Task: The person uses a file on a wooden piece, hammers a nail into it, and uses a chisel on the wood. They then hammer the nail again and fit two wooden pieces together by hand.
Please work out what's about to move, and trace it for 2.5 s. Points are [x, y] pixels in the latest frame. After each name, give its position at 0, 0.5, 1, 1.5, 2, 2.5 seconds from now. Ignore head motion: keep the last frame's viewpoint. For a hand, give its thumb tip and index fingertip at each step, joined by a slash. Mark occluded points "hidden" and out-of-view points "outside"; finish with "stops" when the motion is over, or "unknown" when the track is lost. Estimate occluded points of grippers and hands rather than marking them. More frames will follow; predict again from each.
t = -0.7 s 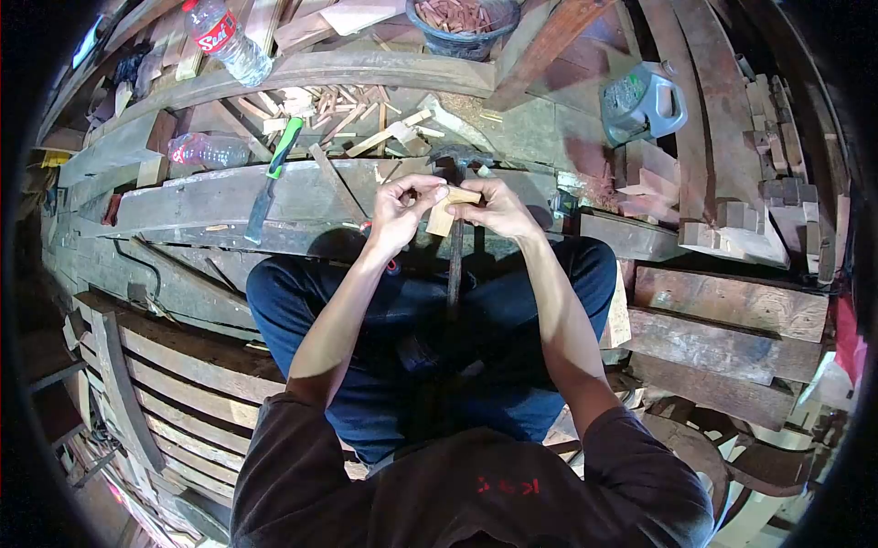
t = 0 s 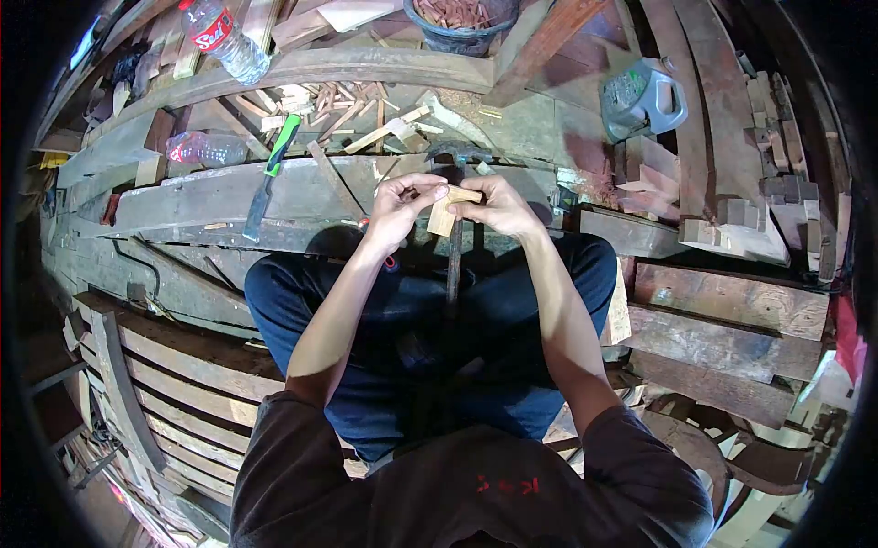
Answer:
right hand: [448, 211]/[455, 211] [452, 211]/[457, 209] [451, 213]/[455, 213] [460, 195]/[458, 200] [461, 200]/[460, 204] [459, 203]/[459, 208]

